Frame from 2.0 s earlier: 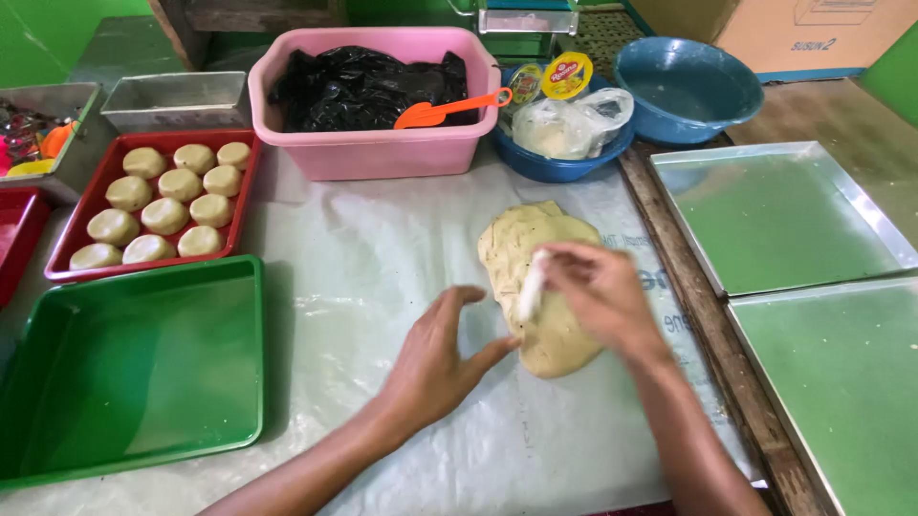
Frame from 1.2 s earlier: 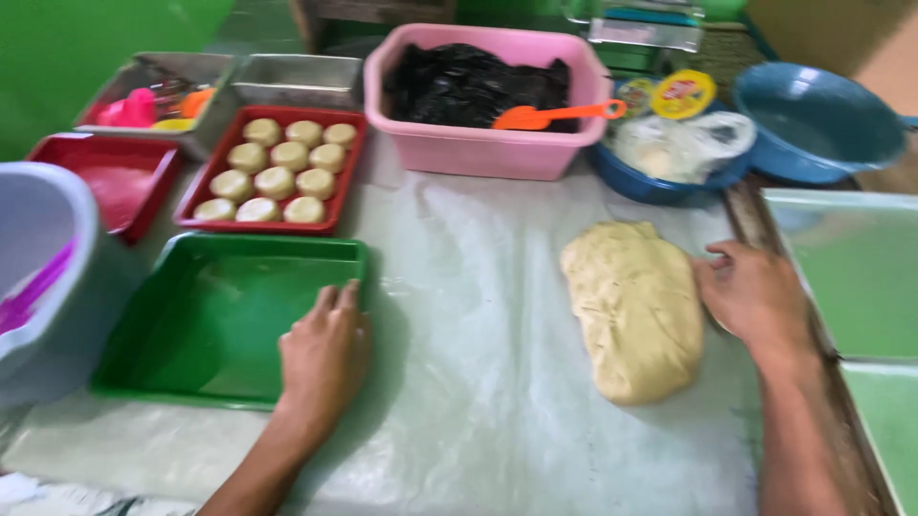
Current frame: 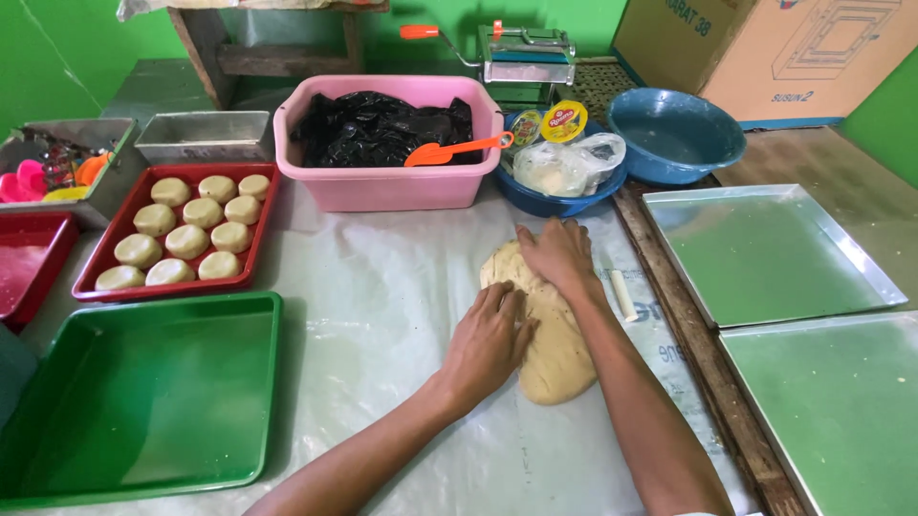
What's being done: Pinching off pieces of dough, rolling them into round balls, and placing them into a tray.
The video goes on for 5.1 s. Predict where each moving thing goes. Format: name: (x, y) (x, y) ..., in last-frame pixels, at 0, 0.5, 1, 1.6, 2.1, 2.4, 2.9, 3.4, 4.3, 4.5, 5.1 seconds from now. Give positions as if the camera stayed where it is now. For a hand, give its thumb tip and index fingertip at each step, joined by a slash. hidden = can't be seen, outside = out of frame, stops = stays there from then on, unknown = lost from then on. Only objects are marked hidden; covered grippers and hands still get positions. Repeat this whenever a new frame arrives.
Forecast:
large lump of dough: (542, 321) (541, 316) (533, 319) (538, 320) (533, 311) (514, 278) (456, 240) (454, 240) (459, 257) (453, 256) (472, 257)
left hand: (533, 322)/(521, 297) (511, 291)/(484, 277) (531, 309)/(522, 272) (521, 314)/(521, 280) (508, 307)/(500, 274) (486, 270)/(464, 241) (421, 256)/(423, 209) (495, 292)/(474, 230) (454, 236)/(431, 229) (453, 237)/(428, 231) (466, 237)/(439, 237)
right hand: (515, 231)/(548, 235) (524, 229)/(550, 231) (541, 216)/(535, 252) (586, 278)/(575, 283) (546, 271)/(569, 275) (512, 227)/(546, 214) (475, 171)/(469, 181) (434, 190)/(437, 197) (446, 209)/(447, 223) (443, 205)/(449, 225) (449, 205)/(461, 220)

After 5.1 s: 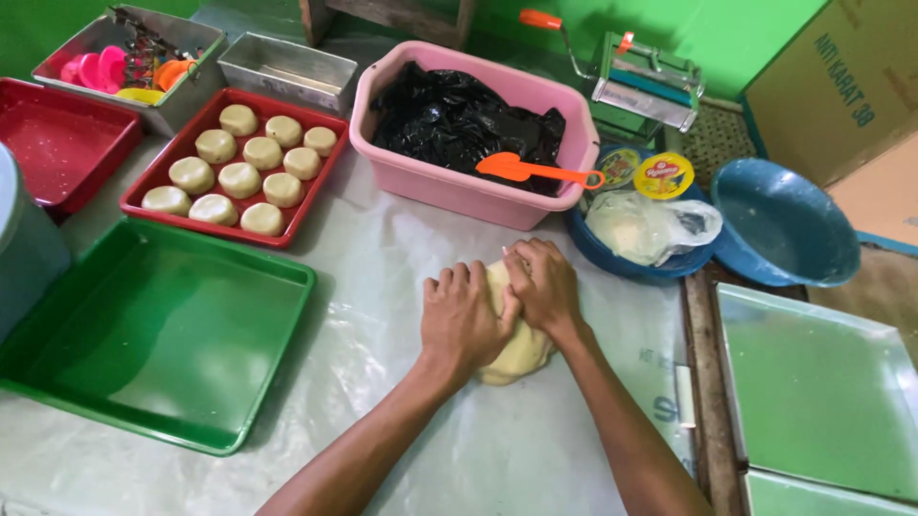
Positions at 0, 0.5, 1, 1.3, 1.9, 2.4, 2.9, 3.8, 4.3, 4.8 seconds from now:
large lump of dough: (509, 324) (504, 328) (493, 319) (492, 321) (498, 332) (495, 326) (487, 339) (501, 337) (503, 333) (499, 340)
left hand: (510, 296)/(482, 282) (511, 304)/(481, 293) (496, 302)/(481, 272) (485, 293)/(481, 275) (456, 310)/(425, 271) (440, 304)/(435, 299) (442, 404)/(461, 323) (468, 379)/(482, 309) (488, 403)/(488, 337) (490, 390)/(477, 353)
right hand: (505, 254)/(511, 271) (510, 258)/(518, 243) (504, 290)/(521, 257) (504, 306)/(513, 275) (418, 387)/(455, 321) (448, 356)/(456, 318) (468, 351)/(468, 326) (482, 393)/(478, 339) (480, 376)/(479, 350) (486, 379)/(475, 347)

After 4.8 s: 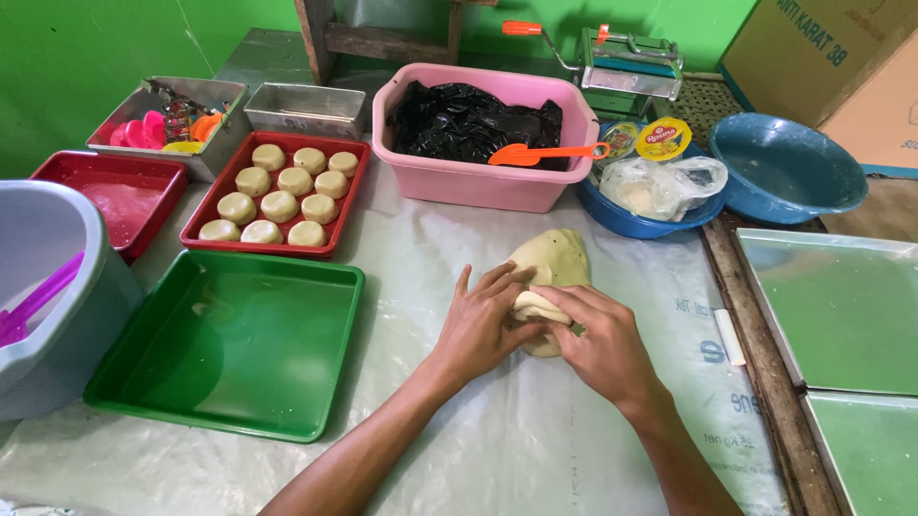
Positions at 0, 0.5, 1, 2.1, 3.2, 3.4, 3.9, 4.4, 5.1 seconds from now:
small dough ball: hidden (553, 304) (565, 305) (600, 294) (633, 318) (630, 317) (546, 303) (483, 322) (472, 313)
left hand: (548, 333)/(528, 304) (557, 331)/(536, 300) (545, 325)/(543, 302) (534, 327)/(544, 305) (554, 340)/(546, 302) (551, 327)/(546, 301) (504, 299)/(512, 262) (518, 310)/(520, 265) (507, 300)/(493, 331)
right hand: (543, 319)/(530, 289) (543, 313)/(537, 291) (540, 306)/(544, 291) (618, 292)/(603, 271) (646, 262)/(636, 328) (635, 266)/(635, 328) (568, 309)/(545, 273) (483, 344)/(484, 317) (521, 317)/(530, 276)

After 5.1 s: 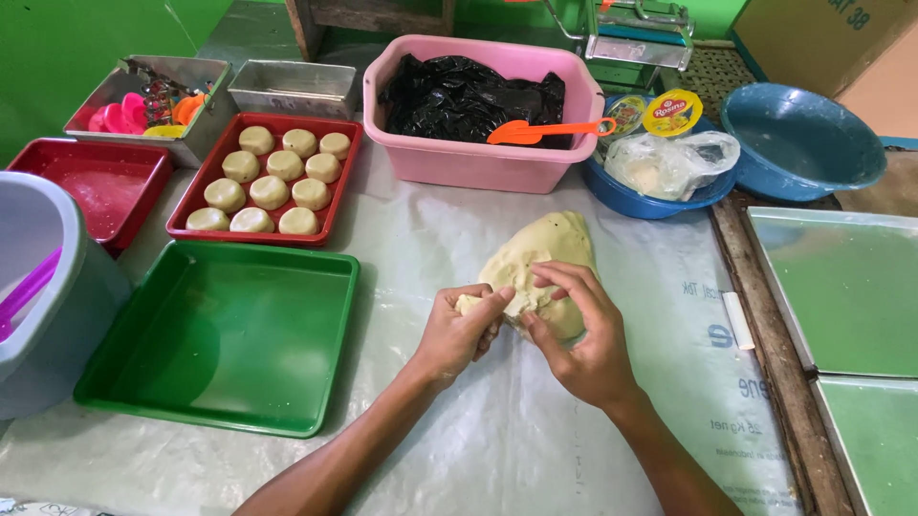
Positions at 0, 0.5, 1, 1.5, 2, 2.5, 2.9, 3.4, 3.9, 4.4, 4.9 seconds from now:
small dough ball: (472, 307) (472, 307) (470, 309) (501, 316) (512, 320) (492, 319) (468, 313) (481, 314) (496, 315) (528, 324) (467, 319)
left hand: (508, 292)/(494, 325) (513, 291)/(514, 299) (500, 277)/(488, 338) (496, 293)/(522, 273) (500, 303)/(526, 273) (521, 306)/(530, 275) (506, 291)/(489, 331) (460, 279)/(542, 271) (451, 257)/(524, 243) (514, 342)/(519, 241) (439, 294)/(418, 206)
right hand: (522, 313)/(532, 269) (534, 306)/(532, 278) (536, 312)/(534, 286) (525, 327)/(527, 287) (511, 346)/(513, 293) (495, 351)/(509, 279) (507, 356)/(514, 289) (499, 327)/(494, 287) (495, 291)/(479, 184) (567, 291)/(542, 194) (478, 356)/(456, 258)

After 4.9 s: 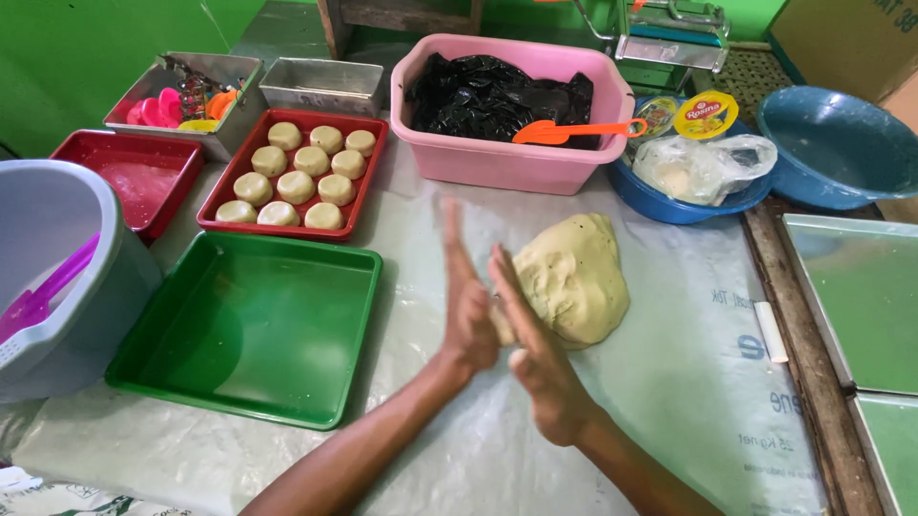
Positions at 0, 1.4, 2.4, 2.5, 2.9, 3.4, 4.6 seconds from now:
small dough ball: (501, 321) (506, 328) (536, 326) (551, 331) (514, 298) (528, 294) (527, 324)
left hand: (474, 294)/(453, 206) (471, 274)/(455, 196) (553, 310)/(522, 245) (577, 326)/(554, 304) (523, 251)/(534, 314) (548, 279)/(512, 242) (541, 324)/(512, 257)
right hand: (514, 358)/(490, 259) (534, 324)/(503, 273) (598, 309)/(557, 239) (627, 305)/(570, 231) (512, 349)/(513, 259) (499, 327)/(526, 249) (502, 341)/(495, 295)

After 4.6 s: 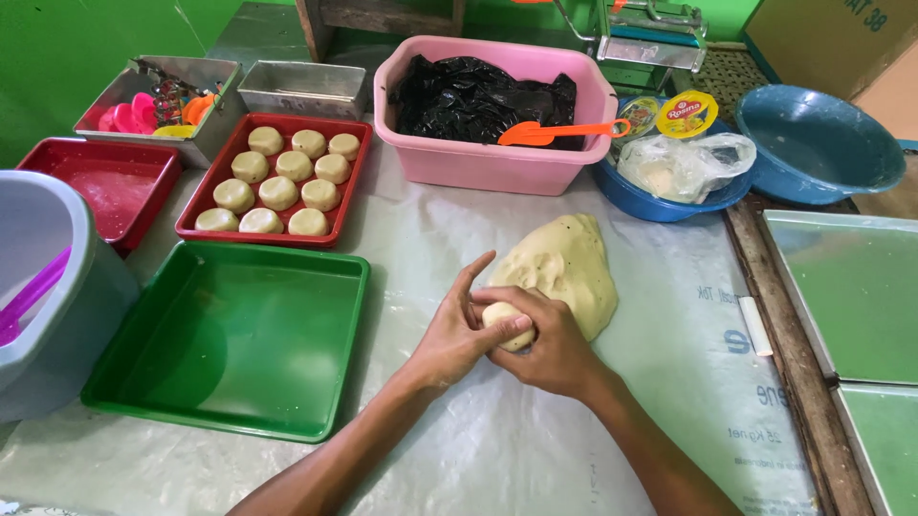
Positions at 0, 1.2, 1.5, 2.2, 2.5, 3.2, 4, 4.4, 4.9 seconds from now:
small dough ball: (508, 324) (511, 315) (518, 324) (498, 309) (490, 308) (483, 313) (487, 313) (489, 311) (479, 312)
left hand: (522, 323)/(491, 257) (527, 331)/(481, 252) (533, 332)/(490, 254) (490, 285)/(478, 259) (528, 323)/(508, 264) (524, 340)/(505, 274) (528, 324)/(516, 288) (525, 337)/(507, 273) (518, 334)/(498, 269)
right hand: (482, 343)/(473, 296) (490, 340)/(482, 291) (482, 338)/(496, 302) (484, 340)/(489, 291) (482, 327)/(485, 285) (481, 327)/(471, 301) (484, 323)/(474, 287) (494, 324)/(479, 294) (482, 329)/(470, 305)

